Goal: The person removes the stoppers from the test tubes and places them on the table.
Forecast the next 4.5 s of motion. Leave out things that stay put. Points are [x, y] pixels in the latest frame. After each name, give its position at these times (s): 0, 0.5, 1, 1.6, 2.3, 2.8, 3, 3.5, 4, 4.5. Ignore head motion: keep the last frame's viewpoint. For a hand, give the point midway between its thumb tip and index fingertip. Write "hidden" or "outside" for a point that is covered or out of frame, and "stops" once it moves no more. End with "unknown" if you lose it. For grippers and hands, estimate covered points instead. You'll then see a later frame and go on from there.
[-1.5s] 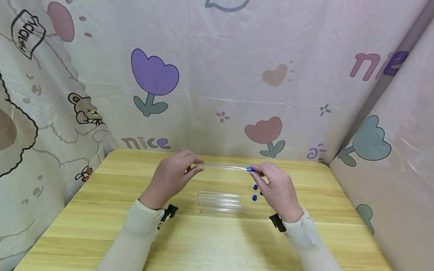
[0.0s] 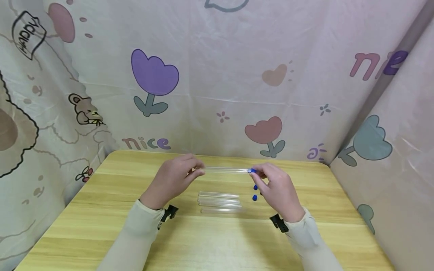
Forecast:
clear test tube: [225, 170] [224, 169] [223, 169] [224, 168] [224, 168] [227, 167] [223, 171] [221, 186] stops
blue stopper: [252, 171] [250, 174] [250, 172] [251, 172] [252, 171] [256, 168] [261, 172] [266, 189] [267, 195] [267, 196]
left hand: [199, 174] [199, 171] [198, 170] [199, 170] [199, 171] [202, 172] [201, 177] [203, 185] [201, 189] [201, 183]
right hand: [247, 175] [245, 177] [245, 177] [246, 176] [247, 175] [250, 172] [255, 175] [261, 193] [262, 201] [263, 201]

